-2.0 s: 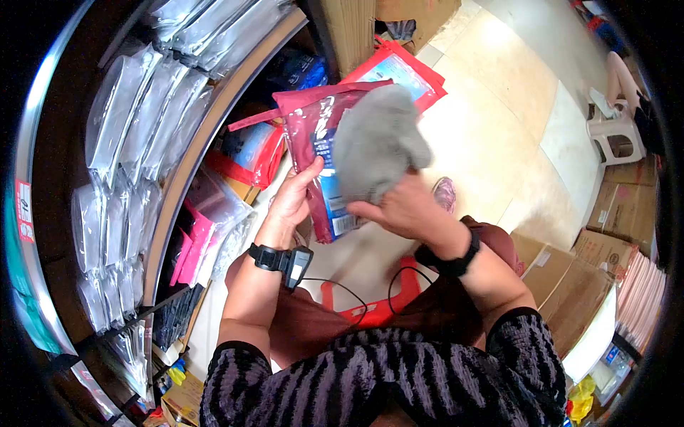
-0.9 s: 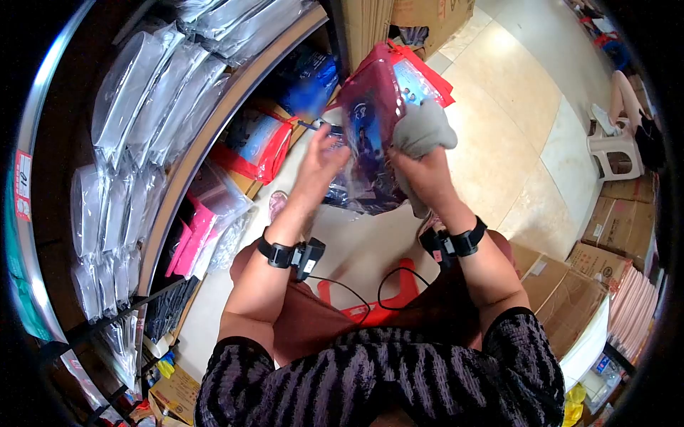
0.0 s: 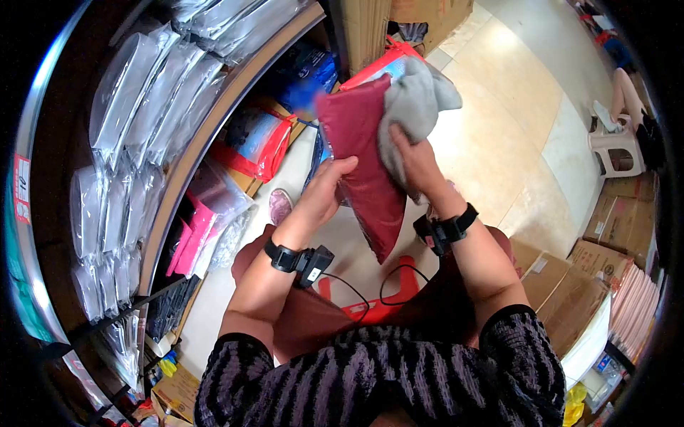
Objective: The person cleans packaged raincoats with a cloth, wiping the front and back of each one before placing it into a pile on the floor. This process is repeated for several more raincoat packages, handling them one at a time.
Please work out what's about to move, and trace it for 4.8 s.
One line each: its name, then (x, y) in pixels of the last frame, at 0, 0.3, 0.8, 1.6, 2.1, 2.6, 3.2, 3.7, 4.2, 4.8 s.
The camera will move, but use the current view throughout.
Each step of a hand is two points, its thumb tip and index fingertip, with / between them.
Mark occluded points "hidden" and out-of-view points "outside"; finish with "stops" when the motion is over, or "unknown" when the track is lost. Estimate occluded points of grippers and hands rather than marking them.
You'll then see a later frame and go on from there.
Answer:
gray cleaning cloth: (415, 107) (384, 218) (358, 143) (400, 206) (400, 153) (387, 153) (384, 147) (326, 152) (383, 173) (392, 150)
maroon raincoat package: (361, 160) (302, 135) (273, 143) (362, 165) (349, 150) (284, 189) stops
red raincoat package: (254, 140) (254, 140) (254, 140) (254, 140) (254, 140) (255, 134) (258, 137) (352, 219) (322, 179) (314, 163)
left hand: (345, 160)/(360, 149) (295, 124)/(318, 114) (336, 147)/(345, 137) (308, 175)/(323, 174) (306, 187)/(298, 179) (260, 163)/(264, 170) (257, 145)/(257, 141) (359, 211)/(364, 200) (318, 160)/(317, 146) (325, 148)/(328, 138)
right hand: (390, 129)/(393, 120) (386, 156)/(365, 172) (358, 197)/(357, 168) (391, 162)/(386, 160) (389, 169)/(400, 168) (378, 167)/(384, 167) (374, 161)/(381, 155) (361, 177)/(362, 156) (380, 168)/(364, 181) (373, 165)/(374, 135)

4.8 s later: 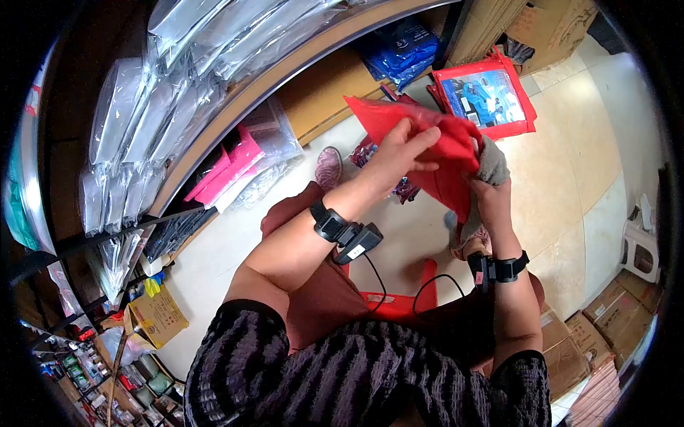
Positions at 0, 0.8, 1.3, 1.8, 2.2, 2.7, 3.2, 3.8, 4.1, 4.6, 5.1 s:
gray cleaning cloth: (489, 165) (515, 210) (507, 172) (566, 155) (522, 196) (541, 189) (507, 175) (505, 176) (497, 176) (491, 171) (476, 169)
red raincoat package: (430, 149) (472, 149) (461, 162) (484, 183) (480, 202) (483, 176) (463, 182) (461, 181) (447, 186) stops
left hand: (435, 135)/(435, 124) (448, 203)/(478, 156) (424, 164)/(430, 129) (436, 152)/(444, 140) (430, 170)/(444, 161) (405, 146)/(414, 125) (422, 164)/(426, 151) (432, 161)/(433, 148) (421, 161)/(424, 163) (427, 161)/(428, 147) (448, 175)/(445, 162)
right hand: (466, 171)/(476, 142) (515, 164)/(515, 135) (544, 162)/(540, 143) (553, 188)/(555, 158) (540, 155)/(513, 143) (520, 187)/(520, 143) (479, 204)/(492, 160) (475, 204)/(488, 156) (470, 210)/(483, 162) (461, 201)/(473, 156) (446, 199)/(460, 161)

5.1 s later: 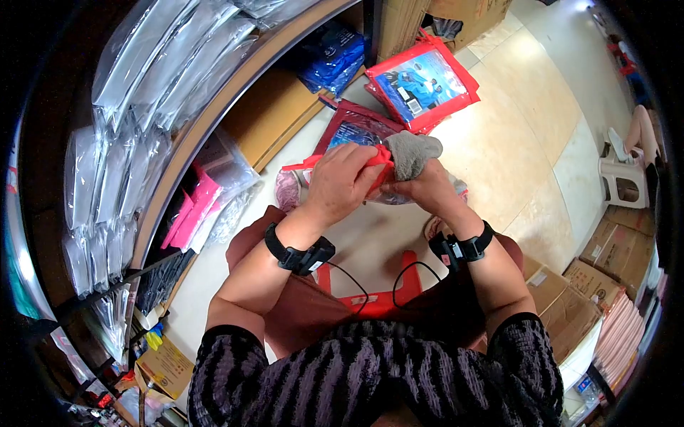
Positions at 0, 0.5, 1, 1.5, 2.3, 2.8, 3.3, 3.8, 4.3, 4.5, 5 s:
gray cleaning cloth: (411, 153) (435, 140) (438, 144) (445, 142) (446, 144) (462, 132) (440, 128) (423, 125) (433, 125) (437, 127) (428, 143)
red raincoat package: (376, 174) (391, 159) (382, 164) (382, 162) (382, 167) (387, 153) (378, 150) (373, 148) (385, 148) (384, 147) (381, 170)
left hand: (379, 166)/(374, 155) (360, 153)/(358, 136) (345, 154)/(342, 147) (334, 152)/(335, 146) (316, 157)/(317, 146) (321, 157)/(335, 145) (336, 147)/(333, 143) (345, 157)/(337, 145) (356, 163)/(351, 150) (363, 165)/(359, 153) (348, 161)/(349, 147)
right hand: (388, 189)/(395, 150) (409, 166)/(411, 135) (416, 172)/(416, 134) (422, 173)/(421, 130) (423, 176)/(421, 131) (434, 152)/(433, 122) (415, 144)/(414, 118) (397, 146)/(400, 117) (404, 141)/(406, 118) (407, 141)/(407, 116) (399, 152)/(395, 125)

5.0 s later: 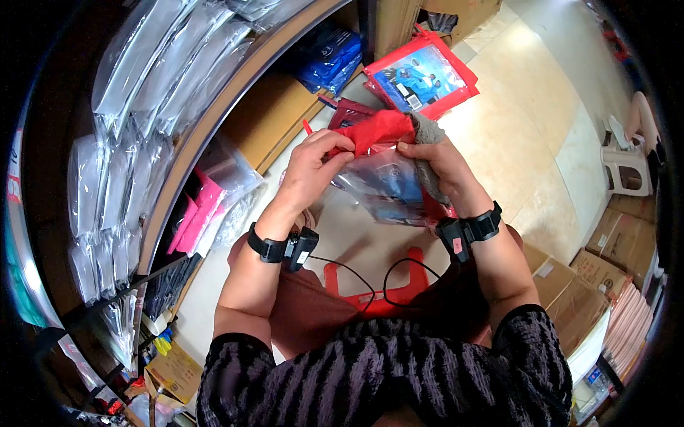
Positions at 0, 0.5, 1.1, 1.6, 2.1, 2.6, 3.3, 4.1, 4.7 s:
gray cleaning cloth: (429, 137) (410, 146) (448, 135) hidden hidden hidden hidden (465, 145) (471, 137)
red raincoat package: (383, 165) (373, 176) (382, 159) (407, 125) (392, 130) (399, 120) (398, 133) (338, 156) (357, 145)
left hand: (349, 158)/(350, 144) (354, 194)/(355, 164) (352, 182)/(356, 159) (297, 124)/(308, 107) (300, 122)/(304, 107) (279, 114)/(278, 114) (299, 128)/(310, 124) (305, 156)/(300, 144) (336, 179)/(337, 183)
right hand: (400, 147)/(395, 121) (389, 172)/(380, 144) (437, 151)/(436, 127) (527, 125)/(488, 112) (480, 136)/(464, 116) (480, 139)/(471, 112) (476, 141)/(463, 120) (460, 130)/(456, 126) (468, 121)/(464, 117)

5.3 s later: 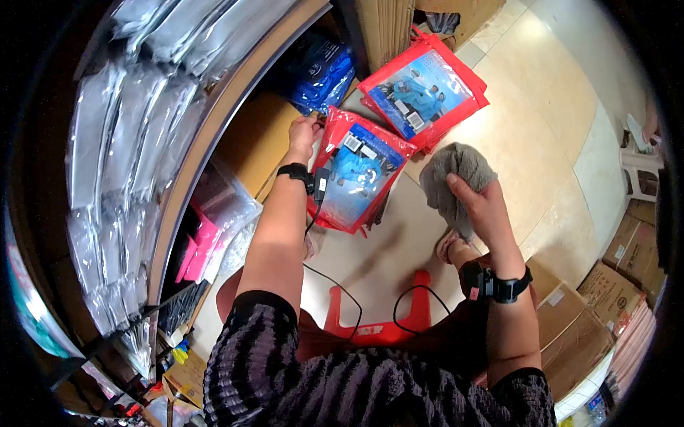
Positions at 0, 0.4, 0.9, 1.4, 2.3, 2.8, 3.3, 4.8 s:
gray cleaning cloth: (454, 181) (451, 163) (446, 160) (351, 199) (454, 181) (360, 175) (458, 202) (440, 144)
blue raincoat package: (318, 75) (321, 67) (318, 68) (313, 216) (359, 248) (391, 291) (370, 263) (389, 293)
left hand: (312, 116)/(313, 117) (312, 84)/(311, 92) (295, 75)/(299, 76) (326, 237)/(334, 200) (330, 227)/(333, 191) (388, 248)/(392, 215) (342, 239)/(345, 203) (350, 235)/(373, 216)
right hand: (450, 178)/(448, 160) (447, 167)/(447, 147) (441, 161)/(441, 143) (353, 261)/(352, 217) (432, 173)/(436, 147) (366, 214)/(384, 159) (481, 151)/(433, 146) (434, 167)/(434, 135)

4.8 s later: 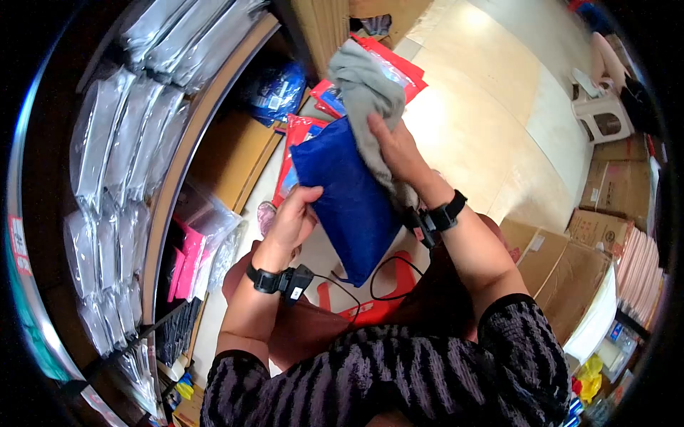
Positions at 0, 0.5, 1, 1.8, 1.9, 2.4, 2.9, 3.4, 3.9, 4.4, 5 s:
gray cleaning cloth: (370, 101) (385, 156) (397, 132) (362, 198) (369, 187) (390, 175) (407, 131) (320, 182) (379, 151) (380, 175) (397, 139)
blue raincoat package: (347, 197) (323, 177) (325, 149) (305, 142) (311, 148) (326, 144) (327, 163) (338, 209) (294, 169) (317, 182) (317, 180)
left hand: (315, 187)/(332, 171) (266, 164)/(293, 152) (301, 170)/(318, 164) (267, 156)/(294, 149) (270, 157)/(293, 154) (292, 193)/(294, 152) (303, 194)/(305, 160) (325, 202)/(326, 176) (245, 168)/(247, 150) (265, 167)/(272, 159) (301, 186)/(298, 172)
right hand: (366, 115)/(366, 100) (368, 136)/(362, 132) (381, 122)/(382, 119) (382, 124)/(358, 131) (377, 123)/(361, 125) (391, 116)/(379, 117) (392, 123)/(388, 129) (352, 197)/(336, 157) (372, 146)/(369, 133) (357, 176)/(349, 150) (382, 156)/(404, 150)

